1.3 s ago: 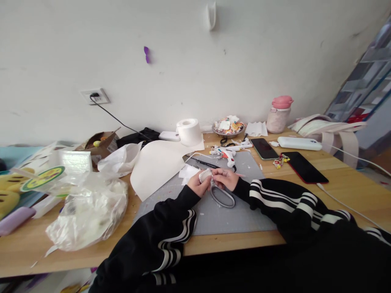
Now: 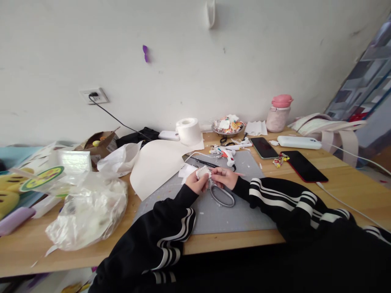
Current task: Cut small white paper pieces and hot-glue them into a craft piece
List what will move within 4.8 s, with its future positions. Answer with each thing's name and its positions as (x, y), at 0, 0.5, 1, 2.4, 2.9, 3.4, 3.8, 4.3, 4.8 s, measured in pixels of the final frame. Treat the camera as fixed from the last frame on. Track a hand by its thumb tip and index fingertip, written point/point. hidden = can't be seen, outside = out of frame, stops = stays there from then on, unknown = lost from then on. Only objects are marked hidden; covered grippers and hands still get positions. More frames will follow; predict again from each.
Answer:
white hot glue gun: (226, 153) (226, 153) (226, 153) (226, 153) (231, 145) (230, 148) (223, 154) stops
thin pink craft tool: (228, 173) (229, 173) (230, 174) (218, 170) stops
left hand: (212, 173)/(208, 177) (213, 174)/(209, 176) (216, 176)/(211, 178) (212, 173)/(207, 175) (211, 172)/(206, 175) (201, 168)/(199, 174) stops
right hand: (209, 178)/(212, 177) (209, 178)/(214, 178) (213, 180)/(216, 179) (223, 161)/(232, 160) (227, 154)/(227, 156) (222, 160)/(231, 155) (221, 165)/(227, 160) stops

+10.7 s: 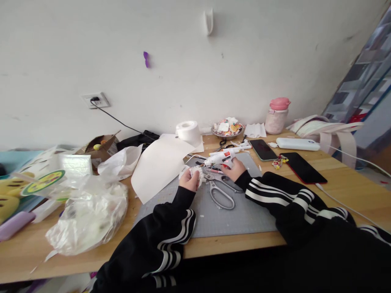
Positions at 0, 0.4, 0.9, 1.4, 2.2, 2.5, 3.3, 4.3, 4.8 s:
small white paper craft piece: (197, 173) (197, 173) (197, 173) (197, 174) (201, 174) (204, 175) (209, 184) stops
white hot glue gun: (221, 157) (221, 157) (221, 157) (229, 151) (226, 157) stops
left hand: (201, 170)/(197, 176) (199, 169)/(196, 175) (199, 168)/(195, 175) (200, 170)/(196, 176) (206, 172)/(203, 177) (208, 171)/(203, 179) (214, 179)/(210, 187) (215, 181)/(210, 187) (216, 182)/(210, 187)
right hand: (222, 167)/(223, 162) (221, 167)/(224, 162) (221, 168)/(224, 163) (220, 161)/(228, 158) (226, 163)/(227, 163) (226, 163)/(227, 163) (213, 176)/(213, 176) (213, 181)/(214, 181) (213, 180)/(214, 181)

